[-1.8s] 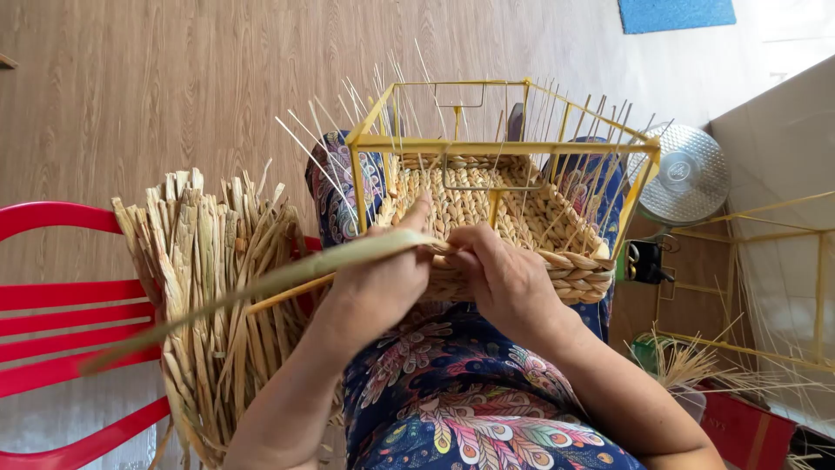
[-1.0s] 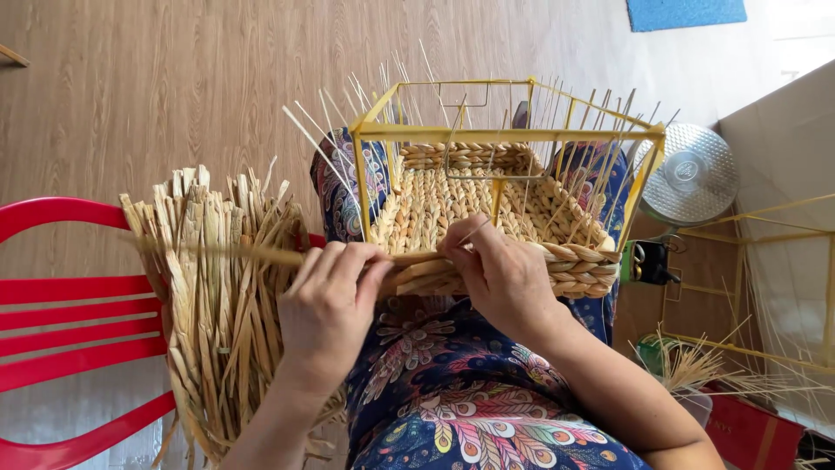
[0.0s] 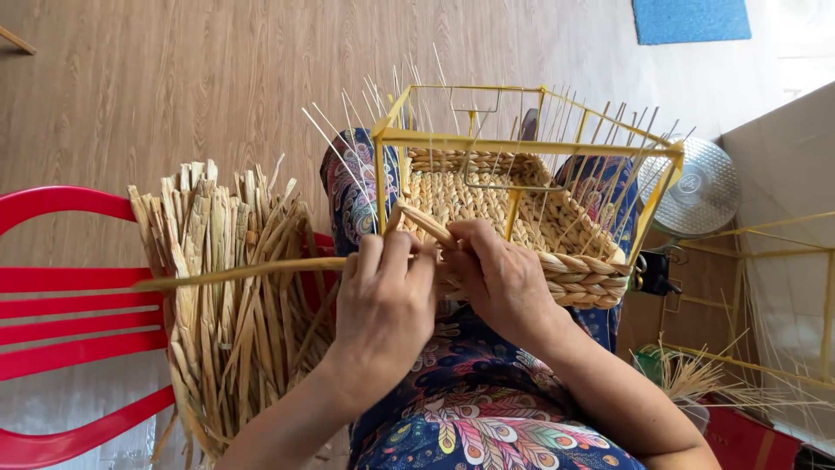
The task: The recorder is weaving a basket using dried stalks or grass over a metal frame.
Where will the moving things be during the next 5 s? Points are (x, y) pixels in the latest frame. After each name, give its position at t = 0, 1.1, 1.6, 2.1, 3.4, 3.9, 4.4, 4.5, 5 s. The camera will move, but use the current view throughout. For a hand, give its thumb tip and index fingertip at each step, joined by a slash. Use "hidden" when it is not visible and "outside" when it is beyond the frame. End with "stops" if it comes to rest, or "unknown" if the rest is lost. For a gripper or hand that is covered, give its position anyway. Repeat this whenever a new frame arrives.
woven basket with yellow metal frame: (511, 213) (511, 212) (522, 204) (535, 199) (543, 199) (542, 202) (541, 206) (535, 205) (523, 218)
long dried stalk: (254, 270) (373, 362) (398, 335) (425, 325) (434, 320) (433, 323) (411, 333) (448, 284) (261, 365)
short dried stalk: (424, 222) (330, 257) (358, 265) (374, 269) (385, 265) (384, 266) (372, 265) (363, 270) (325, 277)
left hand: (432, 271)/(426, 249) (404, 274)/(386, 242) (433, 321)/(423, 284) (382, 248)/(378, 226) unknown
right hand: (451, 251)/(456, 233) (433, 268)/(432, 245) (455, 241)/(461, 238) (460, 242)/(467, 236) (469, 241)/(476, 236) (470, 244)/(475, 237) (465, 240)/(474, 231) (461, 244)/(469, 234) (440, 289)/(439, 259)

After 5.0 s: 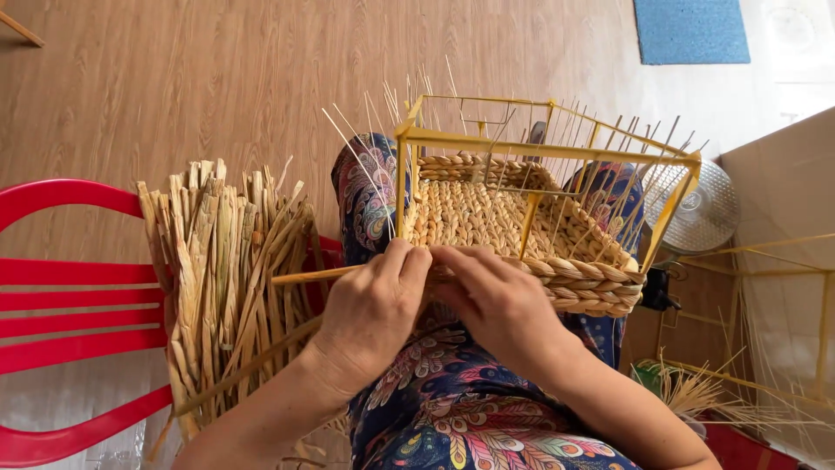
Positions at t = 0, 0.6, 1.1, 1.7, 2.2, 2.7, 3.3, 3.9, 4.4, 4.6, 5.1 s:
woven basket with yellow metal frame: (522, 219) (517, 222) (509, 217) (511, 215) (510, 215) (511, 215) (512, 217) (560, 219) (482, 208) (479, 206) (469, 196)
long dried stalk: (261, 359) (322, 125) (209, 252) (417, 272) (337, 282) (367, 290) (383, 250) (437, 207) (465, 241) (483, 222) (570, 182)
short dried stalk: (326, 274) (376, 350) (399, 364) (291, 262) (390, 187) (346, 216) (387, 234) (435, 255) (560, 321) (575, 304) (606, 258)
left hand: (421, 275)/(418, 264) (427, 263)/(437, 252) (420, 288)/(418, 265) (392, 291)/(405, 256) (346, 221)/(372, 218) (358, 228)/(372, 222) (378, 263)/(374, 249) (361, 199)/(383, 190) (342, 170)/(312, 147) (350, 169)/(325, 153) (357, 183)/(327, 154)
right hand: (440, 287)/(439, 258) (447, 263)/(448, 251) (426, 265)/(416, 247) (445, 239)/(449, 232) (410, 245)/(419, 222) (404, 244)/(399, 236) (413, 246)/(395, 217) (504, 234)/(513, 212) (628, 261)/(620, 239) (631, 241)/(623, 224) (627, 213)/(632, 188)

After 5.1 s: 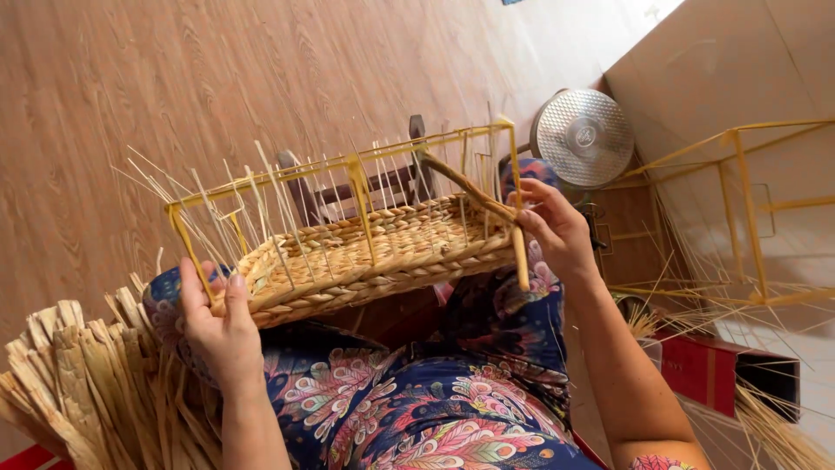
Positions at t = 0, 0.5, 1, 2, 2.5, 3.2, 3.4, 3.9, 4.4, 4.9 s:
long dried stalk: (467, 187) (464, 155) (463, 215) (481, 213) (470, 237) (492, 229) (492, 229) (492, 229) (470, 225) hidden
short dried stalk: (521, 258) (510, 263) (513, 275) hidden hidden (451, 294) (451, 294) (451, 294) (440, 294) (456, 307)
long thick dried stalk: hidden hidden hidden hidden hidden hidden (99, 405) (36, 400) (48, 414) (311, 324)
left hand: (233, 280)/(189, 260) (448, 279)/(457, 267) (522, 246)/(525, 226) (472, 221)/(479, 214) (475, 245)/(464, 231) (127, 312)/(127, 303) (85, 340)/(72, 348) (32, 331)/(21, 325) (32, 330)/(45, 317) (493, 240)/(496, 230)
right hand: (523, 213)/(520, 185) (509, 222)/(514, 210) (513, 224)/(508, 217) (494, 224)/(496, 214) (488, 238)/(483, 224) (558, 213)/(557, 208) (556, 212)/(556, 211) (555, 216)/(549, 208) (495, 232)/(495, 212) (509, 238)/(512, 233)

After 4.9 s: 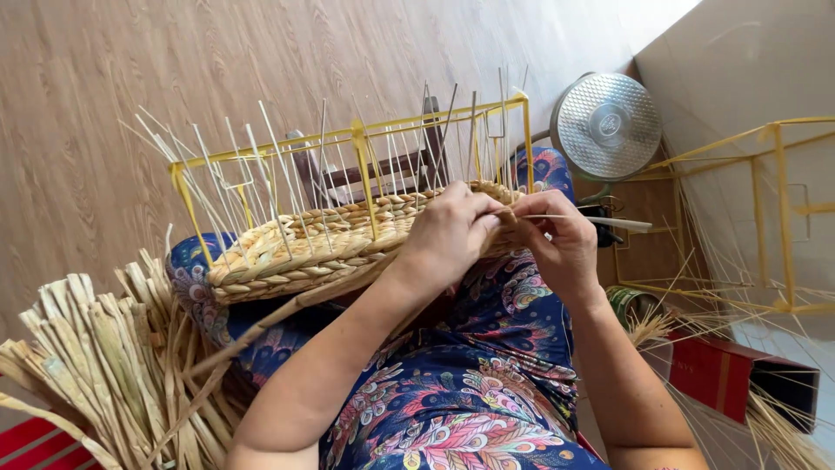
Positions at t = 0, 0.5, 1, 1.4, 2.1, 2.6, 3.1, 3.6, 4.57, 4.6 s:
short dried stalk: (455, 289) (472, 304) (453, 253) (437, 210) (466, 185) (389, 225) hidden hidden hidden hidden
long thick dried stalk: (307, 300) (312, 280) (314, 301) (360, 292) (311, 332) (313, 338) (297, 225) (355, 91) (306, 305) (307, 307)
left hand: (496, 221)/(499, 211) (494, 221)/(487, 216) (473, 265)/(484, 217) (425, 185)/(446, 190) (496, 236)/(495, 229) (462, 253)/(452, 224) (437, 232)/(424, 213) (460, 192)/(462, 199) (438, 262)/(435, 222) (434, 255)/(434, 223)
right hand: (513, 220)/(516, 214) (512, 249)/(518, 238) (500, 197)/(504, 191) (475, 220)/(477, 204) (489, 203)/(488, 197) (481, 205)/(483, 199) (459, 228)/(458, 211) (483, 206)/(479, 197) (465, 205)/(467, 190) (469, 204)/(469, 189)

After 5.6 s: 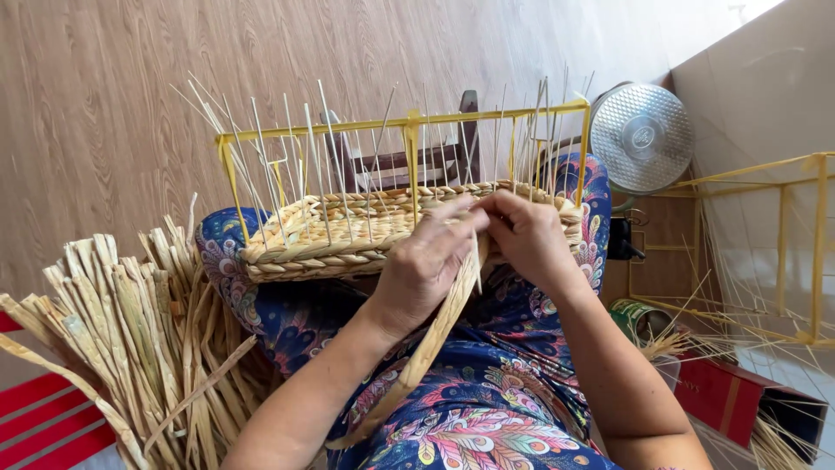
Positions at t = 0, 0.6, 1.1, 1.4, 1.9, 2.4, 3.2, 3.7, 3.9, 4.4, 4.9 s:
woven basket with yellow metal frame: (411, 211) (416, 213) (422, 210) (421, 212) (429, 207) stops
long thick dried stalk: (424, 352) (412, 350) (418, 341) (418, 341) (417, 336) (423, 342) (356, 388) (303, 219) (347, 175) (356, 242) (304, 275)
long thin dried stalk: (202, 389) (202, 389) (202, 389) (220, 379) (297, 255) (312, 324) (355, 311) (380, 303) (456, 212) (415, 300) (413, 338)
left hand: (478, 246)/(479, 222) (366, 258)/(358, 249) (240, 339)/(232, 322) (262, 362)/(250, 342) (282, 275)/(288, 252) (493, 229)/(489, 218) (473, 279)/(474, 211) (453, 225)/(441, 204) (470, 228)/(455, 227) (481, 194)/(484, 189) (413, 225)/(407, 214)
right hand: (485, 213)/(481, 207) (494, 217)/(495, 206) (541, 213)/(533, 208) (555, 212)/(546, 207) (509, 212)/(511, 196) (525, 240)/(529, 234) (498, 191)/(502, 188) (479, 223)/(478, 204) (479, 213)/(485, 205) (493, 198)/(487, 194) (476, 211)/(482, 201)

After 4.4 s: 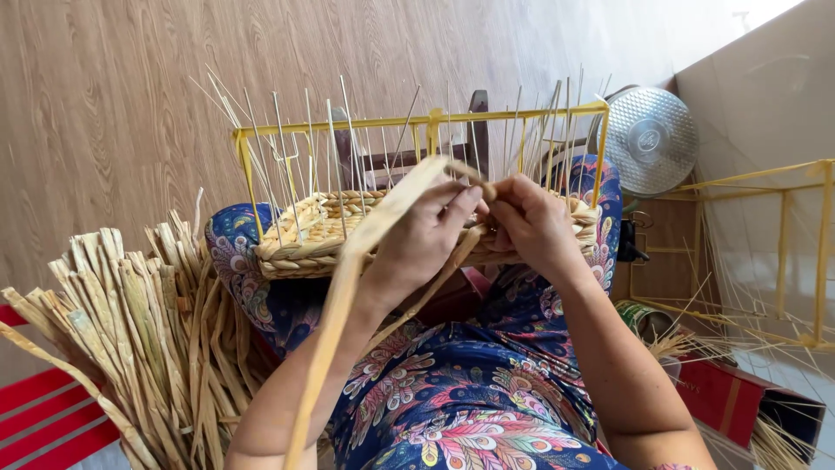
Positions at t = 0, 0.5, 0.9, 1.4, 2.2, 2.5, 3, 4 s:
long thick dried stalk: (355, 248) (302, 281) (317, 264) (298, 281) (299, 297) (292, 346) (431, 251) (459, 255)
long thin dried stalk: (415, 307) (412, 346) hidden hidden (358, 246) (320, 240) (285, 304) hidden
left hand: (481, 201)/(484, 196) (412, 232)/(406, 220) (444, 237)/(446, 218) (431, 243)/(435, 223) (445, 184)/(455, 194) (423, 222)/(436, 178) (428, 242)/(418, 229) (418, 208)/(423, 176)
right hand: (492, 204)/(487, 200) (476, 217)/(482, 207) (489, 207)/(486, 197) (459, 239)/(453, 210) (474, 211)/(473, 204) (447, 216)/(449, 205) (453, 215)/(455, 210) (455, 219)/(463, 194)

